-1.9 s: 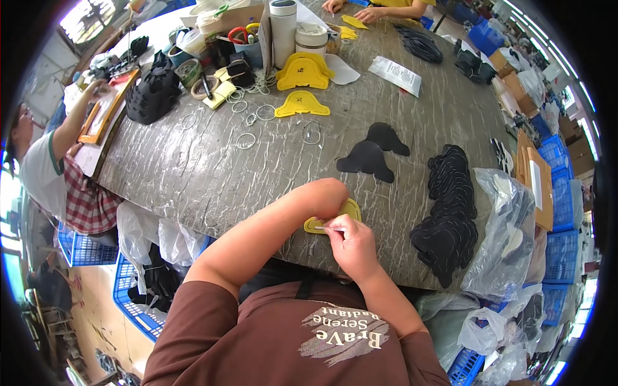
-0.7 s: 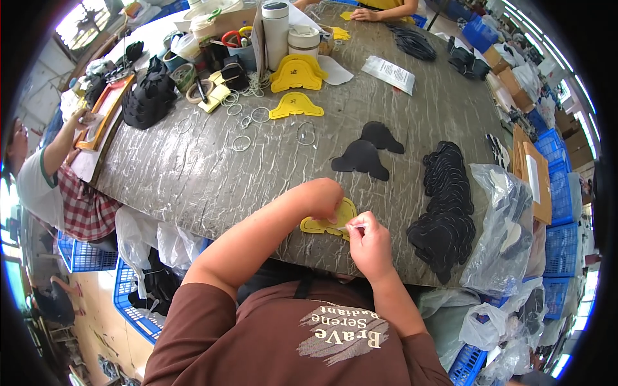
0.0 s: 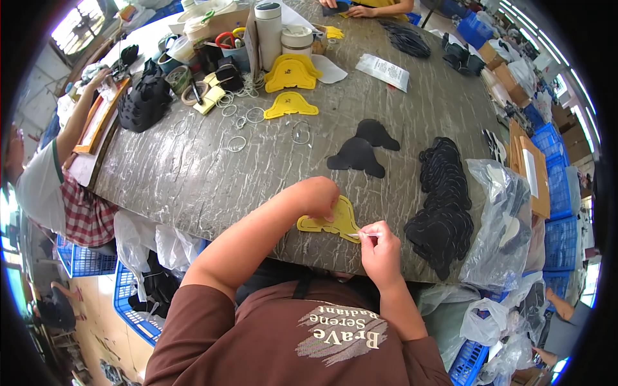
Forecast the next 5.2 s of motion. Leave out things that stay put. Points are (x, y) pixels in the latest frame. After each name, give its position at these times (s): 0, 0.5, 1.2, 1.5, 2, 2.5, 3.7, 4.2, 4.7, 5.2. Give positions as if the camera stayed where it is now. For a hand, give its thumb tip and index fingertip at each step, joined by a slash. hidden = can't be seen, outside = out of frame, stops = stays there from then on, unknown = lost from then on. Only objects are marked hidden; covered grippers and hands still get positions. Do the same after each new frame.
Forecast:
yellow slotted template: (335, 219) (333, 217) (306, 182) (311, 179) (321, 188) (336, 217) (334, 219) stops
white marking pen: (368, 234) (389, 219) hidden hidden hidden hidden hidden hidden hidden hidden
black bell-shaped fabric piece: hidden hidden (391, 228) (407, 229) (432, 231) stops
black bell-shaped fabric piece: (356, 155) (356, 155) (356, 155) (356, 155) (330, 222) (330, 236) hidden hidden hidden hidden
left hand: (327, 222)/(323, 211) (324, 212)/(324, 195) (282, 171)/(285, 163) (292, 167)/(294, 160) (300, 169)/(301, 163) (318, 229)/(318, 211) (308, 241)/(314, 227) (307, 239)/(309, 227) unknown
right hand: (359, 234)/(366, 234) (391, 219)/(388, 213) (406, 230)/(415, 217) (401, 203)/(410, 188) (347, 244)/(357, 222) (348, 246)/(357, 231) stops

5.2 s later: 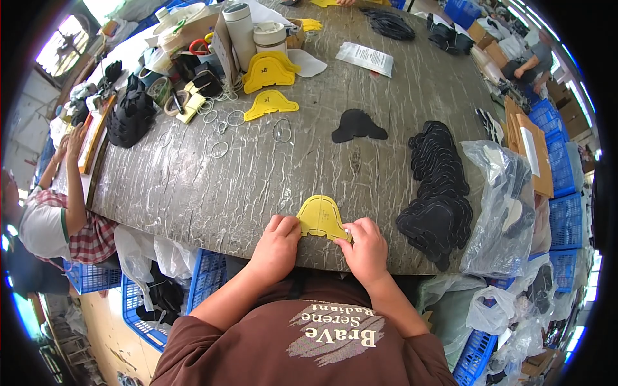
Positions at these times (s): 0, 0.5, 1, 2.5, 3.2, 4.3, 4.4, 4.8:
white marking pen: hidden hidden (355, 213) (330, 188) (337, 188) (355, 218) (356, 218) (366, 240)
left hand: (293, 242)/(298, 228) (295, 245)/(301, 229) (334, 271)/(326, 234) stops
right hand: (337, 242)/(346, 229) (337, 242)/(345, 228) (344, 216)/(350, 215) (323, 189)/(328, 189) (332, 186)/(337, 187) (350, 217)/(357, 217) (351, 219)/(357, 220) (362, 238)/(367, 240)

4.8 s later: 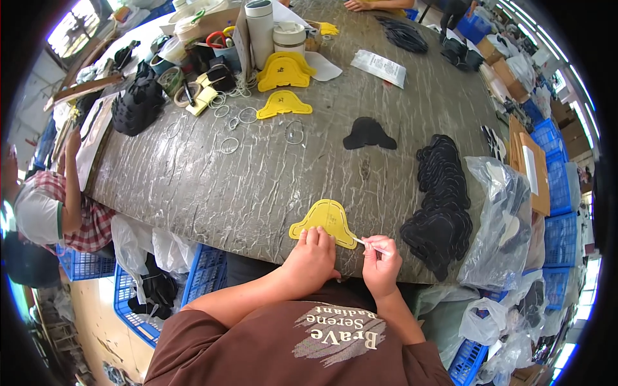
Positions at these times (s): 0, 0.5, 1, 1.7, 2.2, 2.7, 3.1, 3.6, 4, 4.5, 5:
yellow slotted template: (325, 220) (325, 220) (325, 220) (325, 220) (325, 220) (325, 220) (325, 220) (325, 220) (325, 220) (319, 219) (297, 206)
white marking pen: (370, 246) (363, 253) (328, 241) (310, 236) (334, 234) (344, 235) (340, 237) (353, 239) (365, 244) hidden hidden
black bell-shaped fabric piece: hidden hidden hidden hidden hidden hidden hidden hidden hidden (326, 204) (324, 221)
left hand: (334, 275)/(328, 237) (334, 266)/(321, 244) (322, 224)/(323, 212) (322, 222)/(323, 213) (321, 223)/(323, 214) (322, 224)/(321, 213) (322, 224)/(320, 213) (322, 224)/(320, 214) (320, 223)/(322, 209) (305, 203)/(305, 197) (273, 182)/(270, 176)
right hand: (366, 244)/(371, 246) (359, 253)/(365, 256) (322, 241)/(328, 239) (304, 236)/(312, 237) (327, 233)/(335, 234) (340, 234)/(346, 234) (336, 235)/(341, 235) (349, 237)/(354, 238) (360, 241)/(366, 242) (338, 214)/(337, 199) (349, 226)/(352, 213)

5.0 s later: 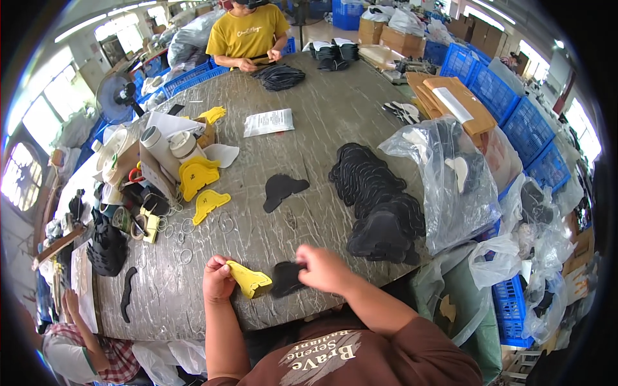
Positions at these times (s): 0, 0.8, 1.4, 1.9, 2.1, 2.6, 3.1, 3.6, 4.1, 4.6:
yellow slotted template: (248, 279) (241, 266) (282, 275) stops
black bell-shaped fabric piece: (287, 277) (361, 222) stops
black bell-shaped fabric piece: (283, 190) (275, 216) (279, 295) hidden hidden hidden hidden hidden hidden hidden
left hand: (228, 268)/(224, 265) (224, 256)/(224, 254) (273, 270)/(269, 262) (273, 301)/(267, 291) (273, 302)/(268, 292) (273, 302)/(270, 293) (272, 302)/(270, 294) (274, 302)/(271, 292) (288, 304)/(282, 292) (318, 314)/(297, 287)
right hand: (305, 271)/(302, 259) (295, 224)/(297, 211) (308, 290)/(306, 270) (307, 288)/(306, 274) (308, 289)/(306, 275) (308, 289)/(305, 275) (307, 289)/(304, 275) (307, 289)/(304, 275) (307, 289)/(304, 275) (300, 268)/(304, 266)

